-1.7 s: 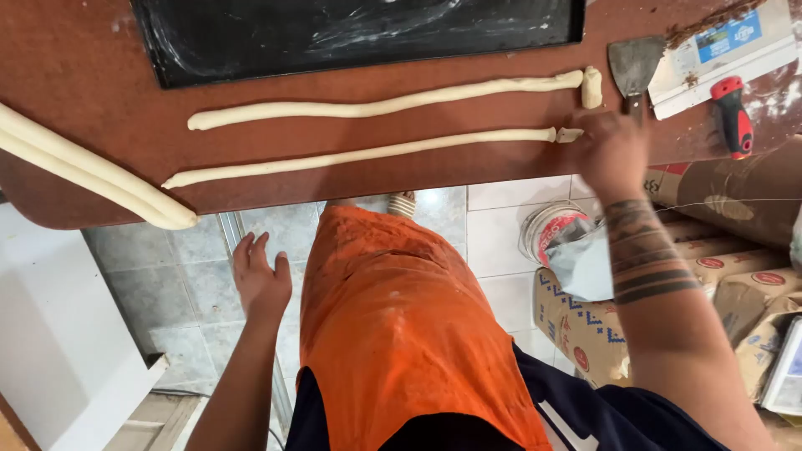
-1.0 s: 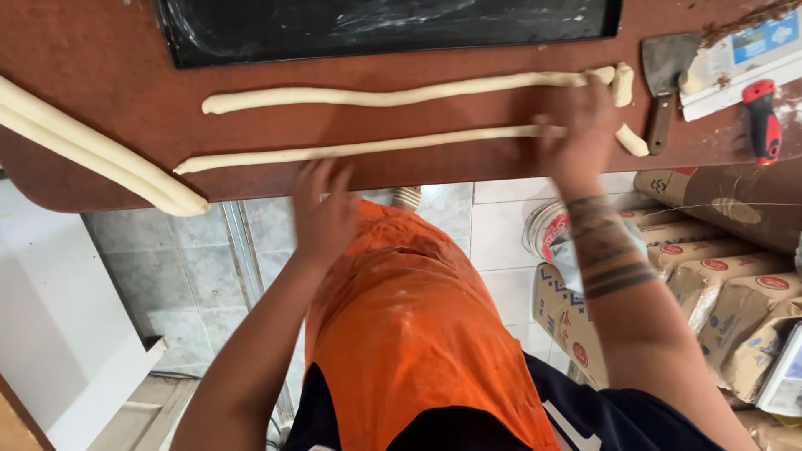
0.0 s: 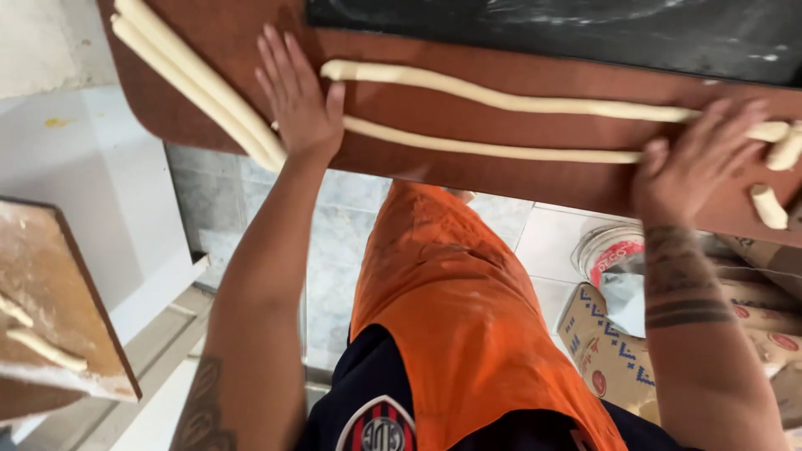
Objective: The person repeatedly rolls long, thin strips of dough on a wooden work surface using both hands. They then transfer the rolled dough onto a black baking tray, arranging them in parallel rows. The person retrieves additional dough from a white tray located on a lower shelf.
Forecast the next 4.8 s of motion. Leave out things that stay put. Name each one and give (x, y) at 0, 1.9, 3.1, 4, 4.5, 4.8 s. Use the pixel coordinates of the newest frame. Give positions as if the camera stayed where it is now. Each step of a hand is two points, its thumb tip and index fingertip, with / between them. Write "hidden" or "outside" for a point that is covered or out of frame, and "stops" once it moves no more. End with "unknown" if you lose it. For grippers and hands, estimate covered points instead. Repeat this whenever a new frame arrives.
long thin dough strip: (489, 150) outside outside outside outside outside
left hand: (342, 95)/(289, 44) outside outside outside outside outside
right hand: (655, 147)/(714, 109) outside outside outside outside outside

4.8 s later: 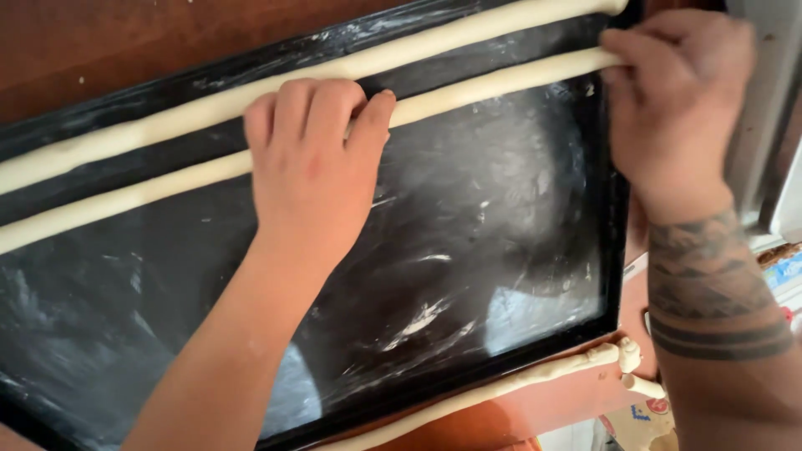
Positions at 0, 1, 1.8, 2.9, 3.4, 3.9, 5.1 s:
long thin dough strip: (313, 147) (320, 137) (332, 134) (240, 162) (202, 186) hidden hidden
long thin dough strip: (457, 403) (457, 403) (457, 403) (457, 403) (457, 403) (457, 403) (394, 329)
left hand: (367, 108)/(387, 101) (446, 90)/(468, 89) (444, 75)/(472, 60) (418, 194)/(369, 110) (225, 251)/(145, 193) unknown
right hand: (616, 55)/(619, 31) (622, 4)/(654, 15) (609, 46)/(620, 14) (407, 192)/(440, 83) (406, 305)/(418, 229) outside/(468, 431) (688, 390)/(721, 388)

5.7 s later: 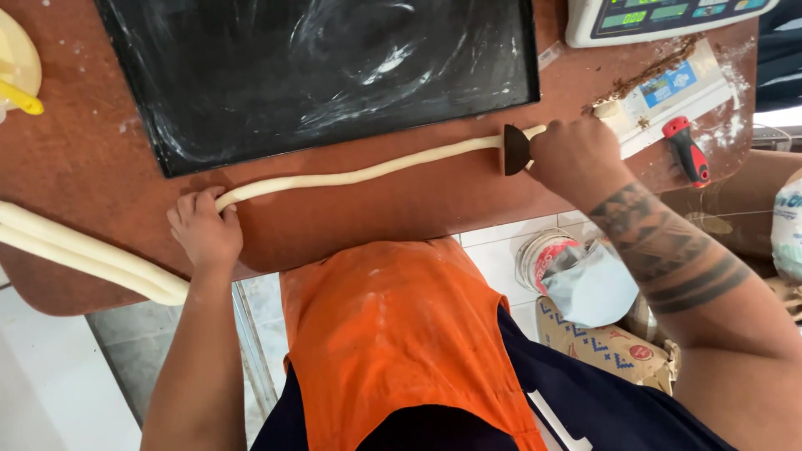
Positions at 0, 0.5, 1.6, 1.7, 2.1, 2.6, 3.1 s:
long thin dough strip: (366, 174) (360, 175) (377, 170) (375, 169) (376, 199) (391, 227) (385, 244)
metal scraper with wooden handle: (518, 149) (610, 96) (594, 113) stops
left hand: (228, 206)/(220, 190) (228, 206)/(220, 191) (254, 213)/(248, 197) (251, 223)/(245, 205) (239, 246)/(230, 222) (340, 267)/(329, 231) (288, 261)/(255, 226)
right hand: (544, 156)/(557, 160) (638, 125)/(638, 112) (434, 166)/(439, 148) (442, 173)/(446, 155) (466, 198)/(456, 175) (376, 257)/(376, 210) (436, 227)/(456, 183)

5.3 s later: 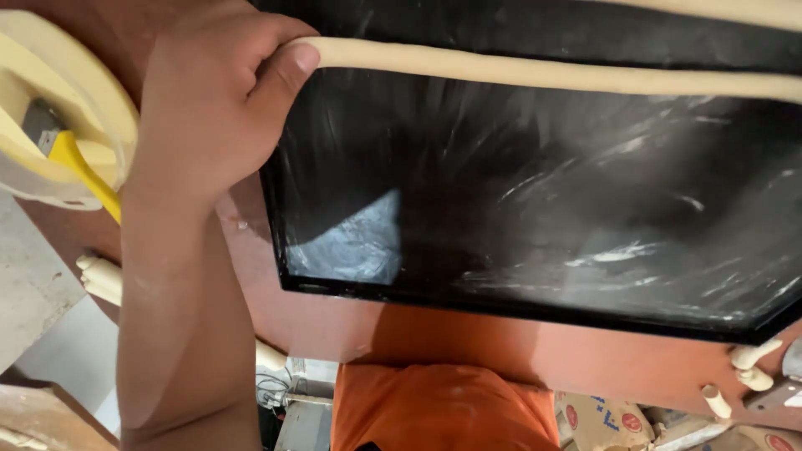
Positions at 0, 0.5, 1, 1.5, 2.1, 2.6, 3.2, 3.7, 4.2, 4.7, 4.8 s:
long thin dough strip: (564, 75) (494, 57) (479, 36) (553, 39) (668, 50) (763, 52) outside (741, 52) (683, 48) (450, 102) (450, 102)
left hand: (306, 46)/(313, 50) (275, 52)/(275, 17) (270, 33)/outside (271, 24)/outside (723, 41)/(767, 56) outside outside (700, 161)/(779, 71) (672, 129)/(703, 31) (484, 318)/(478, 269) (424, 396)/(423, 351)

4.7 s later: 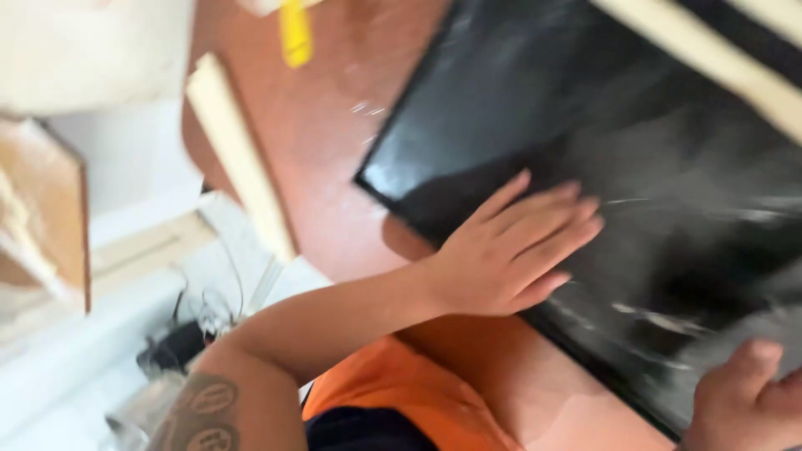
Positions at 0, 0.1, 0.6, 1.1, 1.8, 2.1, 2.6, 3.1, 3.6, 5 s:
thick dough strip: (251, 153) (251, 153) (251, 153) (261, 182) (283, 322) (335, 434) outside (465, 347) (464, 351) (459, 325)
left hand: (567, 275)/(595, 223) (460, 322)/(483, 281) (266, 273)/(266, 260) (205, 231)/(203, 209) (248, 249)/(250, 241) (298, 316)/(313, 309) (357, 419)/(373, 401) (344, 304)/(358, 267) (359, 325)/(377, 292) (386, 318)/(401, 288)
right hand: (771, 347)/(764, 395) (683, 369)/(745, 339) (294, 246)/(283, 218) (236, 129)/(223, 102) (260, 424)/(251, 427) outside outside outside outside outside

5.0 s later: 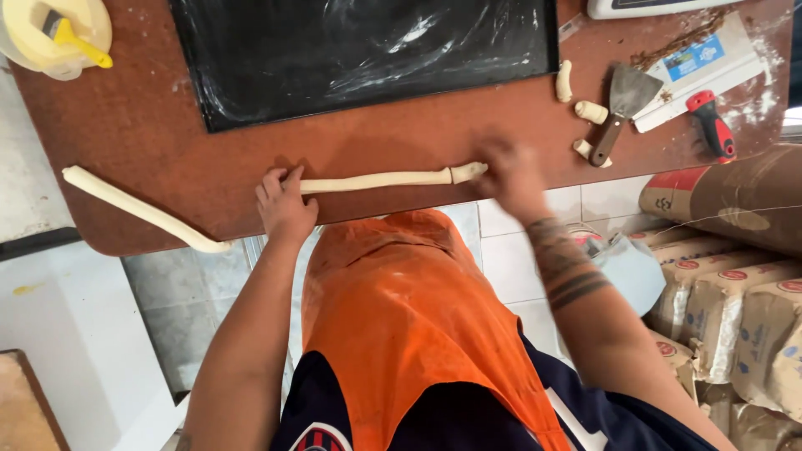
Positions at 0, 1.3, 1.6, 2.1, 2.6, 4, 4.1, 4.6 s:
thick dough strip: (373, 180) (346, 195) (336, 184) (340, 182) (338, 154) (341, 183) (343, 212) (355, 216)
left hand: (314, 202)/(301, 171) (336, 227)/(334, 187) (336, 192)/(316, 141) (286, 175)/(253, 132) (227, 145)/(197, 113) (239, 179)/(208, 153) (244, 199)/(218, 168) (245, 202)/(218, 177)
right hand: (473, 176)/(472, 149) (334, 223)/(334, 178) (319, 169)/(329, 123) (371, 153)/(387, 110) (409, 106)/(441, 59) (407, 174)/(436, 141) (421, 187)/(451, 159) (449, 178)/(482, 147)

